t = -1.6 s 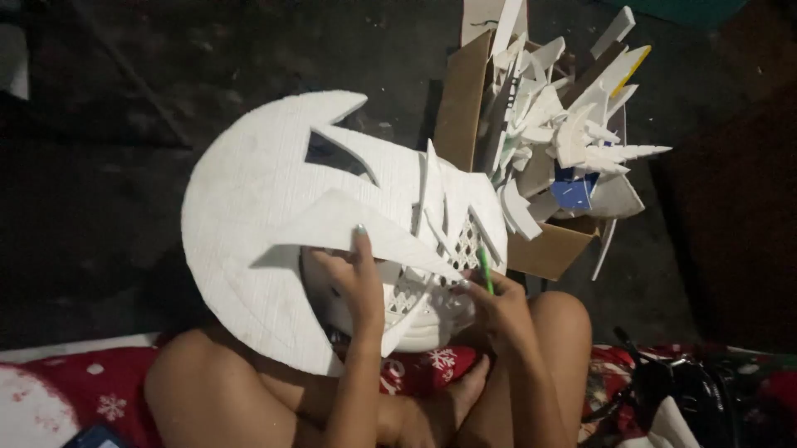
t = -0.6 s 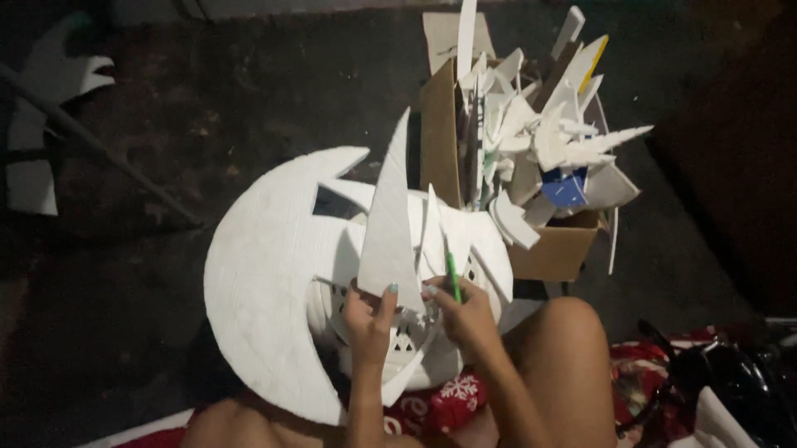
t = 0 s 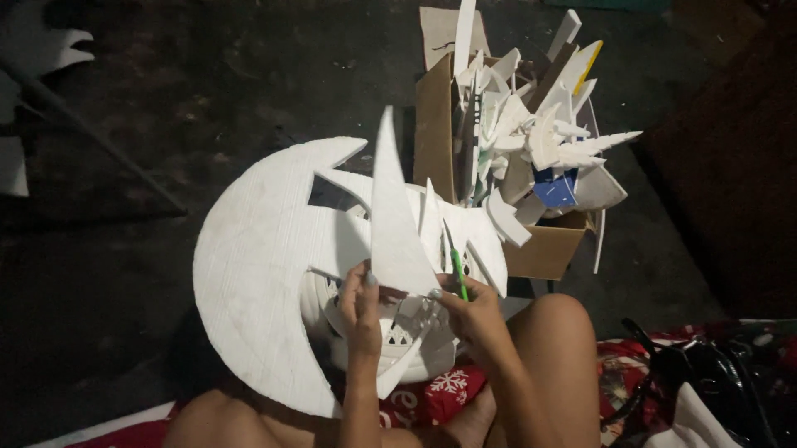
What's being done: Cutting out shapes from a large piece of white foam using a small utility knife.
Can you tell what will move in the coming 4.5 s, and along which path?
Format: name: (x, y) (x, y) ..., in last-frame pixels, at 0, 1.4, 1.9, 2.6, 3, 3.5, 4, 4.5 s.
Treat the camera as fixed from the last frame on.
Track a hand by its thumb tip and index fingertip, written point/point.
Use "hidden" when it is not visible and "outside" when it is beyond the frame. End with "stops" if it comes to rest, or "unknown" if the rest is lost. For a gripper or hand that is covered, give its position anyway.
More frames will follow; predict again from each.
green utility knife: (458, 273) (427, 288) (427, 286) (432, 300) (432, 302) (434, 305) (440, 315) (450, 325)
triangular white foam piece: (396, 230) (380, 245) (378, 242) (377, 243) (377, 243) (379, 244) (381, 248) (371, 250)
left hand: (370, 274)/(382, 264) (396, 268)/(354, 248) (390, 267)/(355, 248) (388, 268)/(352, 249) (387, 270)/(349, 250) (385, 269)/(349, 249) (385, 269)/(351, 250) (378, 271)/(343, 251)
right hand: (434, 297)/(439, 285) (439, 322)/(426, 279) (443, 322)/(426, 282) (450, 337)/(433, 303) (460, 347)/(439, 307) (461, 359)/(436, 306) (457, 357)/(442, 319) (477, 368)/(462, 328)

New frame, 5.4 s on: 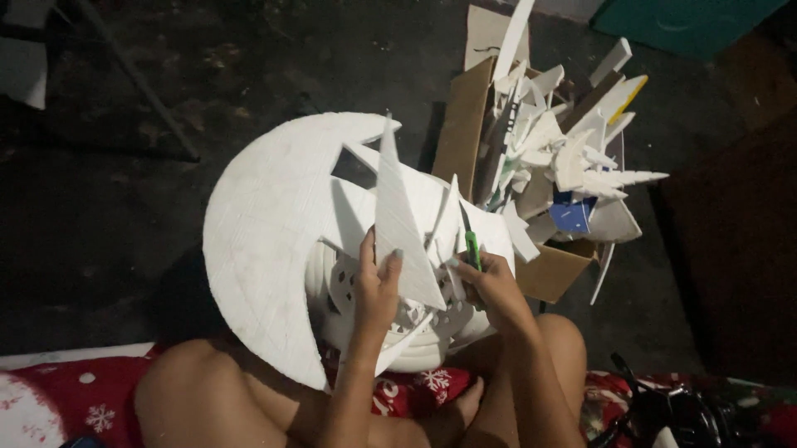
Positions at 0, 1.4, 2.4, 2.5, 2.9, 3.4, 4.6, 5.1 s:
large white foam sheet with cutouts: (340, 214) (340, 214) (340, 214) (340, 214) (340, 214) (340, 214) (354, 223) (370, 226)
green utility knife: (472, 246) (602, 250) (442, 243) (442, 241) (438, 239) (492, 173) (560, 312) (514, 346)
bunch of thin white foam strips: (445, 224) (445, 224) (453, 222) (456, 218) (442, 215) (482, 160) hidden hidden
left hand: (400, 254)/(379, 228) (385, 248)/(386, 225) (406, 257)/(413, 247) (404, 257)/(412, 245) (401, 257)/(411, 244) (401, 256)/(411, 244) (358, 338)/(328, 281) (371, 358)/(363, 328)
right hand: (454, 264)/(456, 268) (581, 256)/(580, 251) (426, 268)/(459, 235) (426, 264)/(462, 233) (430, 260)/(450, 247) (465, 200)/(485, 188) (548, 329)/(547, 305) (511, 360)/(501, 343)

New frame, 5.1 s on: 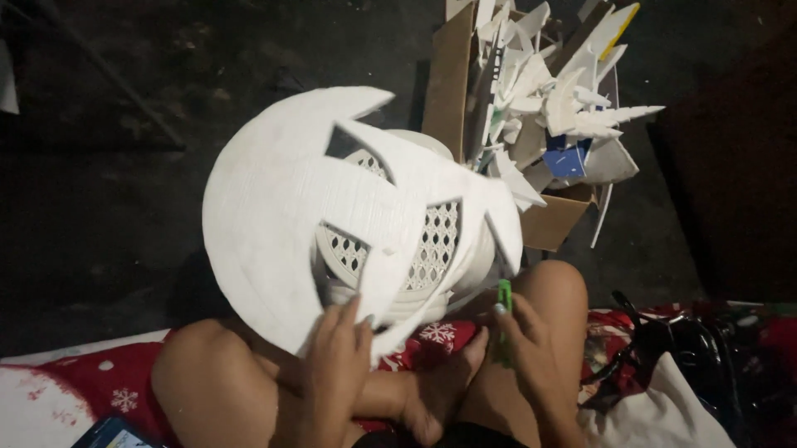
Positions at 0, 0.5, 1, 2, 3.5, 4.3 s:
large white foam sheet with cutouts: (346, 197) (335, 181) (335, 181) (396, 189) (395, 170) (395, 170)
green utility knife: (504, 301) (484, 297) (472, 296) (461, 266) (405, 223) (408, 230)
tiny white foam scrap: (387, 251) (402, 238) (413, 123) hidden hidden hidden
left hand: (366, 325)/(356, 298) (394, 237)/(398, 231) (409, 117)/(397, 104) (366, 287)/(321, 250) (373, 220)/(356, 197) (372, 220)/(356, 197)
right hand: (502, 314)/(492, 299) (480, 314)/(471, 305) (468, 315)/(457, 304) (466, 296)/(457, 248) (423, 249)/(409, 223) (429, 254)/(411, 231)

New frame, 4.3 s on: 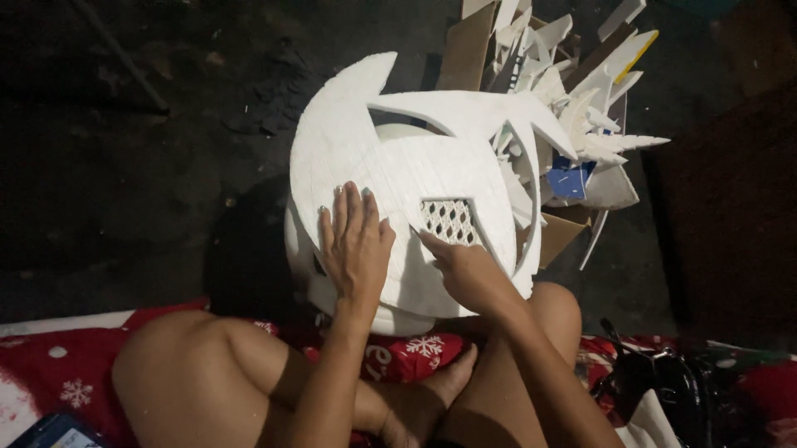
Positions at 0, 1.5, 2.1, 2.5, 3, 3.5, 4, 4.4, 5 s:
large white foam sheet with cutouts: (411, 171) (411, 171) (394, 132) (384, 129) stops
green utility knife: (421, 236) (440, 260) (387, 218) (384, 220) (391, 233) (395, 239) (401, 253) (405, 260) (414, 271)
left hand: (381, 220)/(367, 194) (381, 219)/(367, 193) (360, 206)/(352, 181) stops
right hand: (441, 265)/(423, 237) (466, 293)/(447, 267) (407, 245)/(387, 217) (407, 250)/(387, 225) (415, 267)/(396, 241) (415, 270)/(396, 243) (424, 285)/(404, 253) (429, 296)/(409, 262) (440, 304)/(418, 274)

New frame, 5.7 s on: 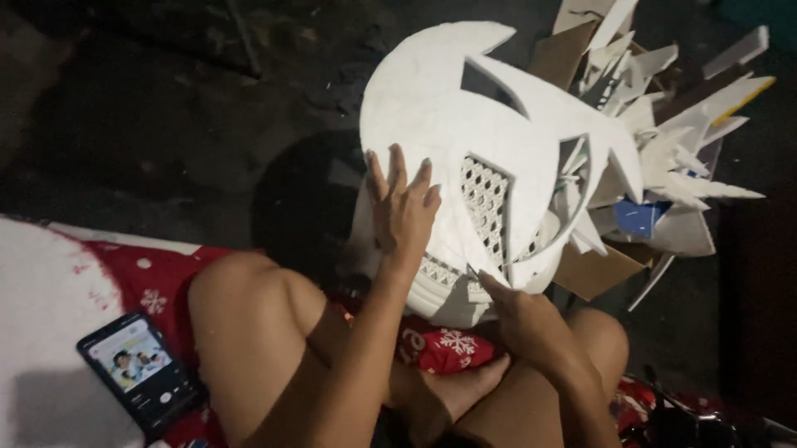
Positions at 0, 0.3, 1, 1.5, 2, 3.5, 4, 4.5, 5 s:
large white foam sheet with cutouts: (478, 124) (478, 124) (469, 129) (415, 176) (405, 153) (397, 151) stops
green utility knife: (478, 275) (480, 276) (525, 267) (517, 260) (481, 215) (463, 208) (475, 222) (473, 224) (484, 238)
left hand: (434, 190)/(427, 165) (434, 188)/(429, 163) (358, 127)/(348, 96) (460, 318)/(423, 269) (450, 217)/(447, 193) (440, 219)/(439, 189) stops
right hand: (498, 321)/(483, 280) (497, 329)/(490, 281) (539, 320)/(527, 258) (528, 307)/(523, 254) (491, 257)/(484, 216) (482, 238)/(465, 213) (498, 254)/(479, 226) (495, 260)/(479, 233) (506, 274)/(491, 248)

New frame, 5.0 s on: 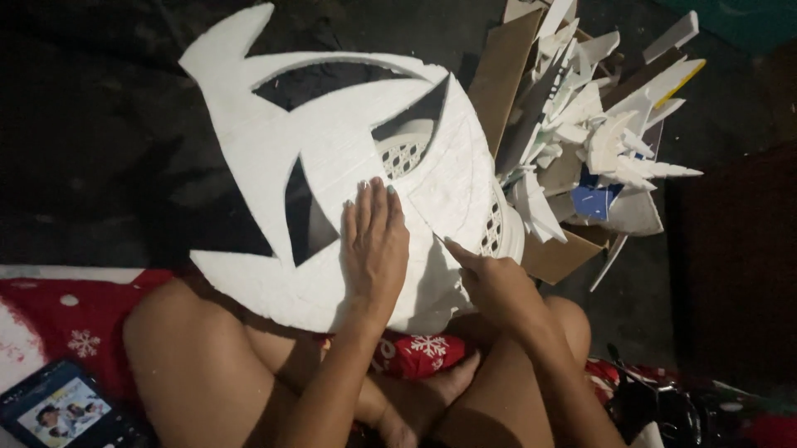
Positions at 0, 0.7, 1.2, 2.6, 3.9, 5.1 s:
large white foam sheet with cutouts: (342, 156) (342, 156) (342, 156) (345, 197) (340, 208) (340, 208)
green utility knife: (442, 240) (447, 243) (450, 251) (490, 173) (450, 135) (462, 151)
left hand: (395, 220)/(393, 192) (398, 220)/(394, 192) (397, 218)/(395, 190) (441, 162)/(435, 134) (429, 172)/(434, 137) (436, 170)/(435, 139)
right hand: (466, 275)/(450, 249) (470, 279)/(452, 250) (472, 286)/(457, 258) (487, 193)/(490, 158) (463, 159)/(455, 148) (475, 175)/(463, 157)

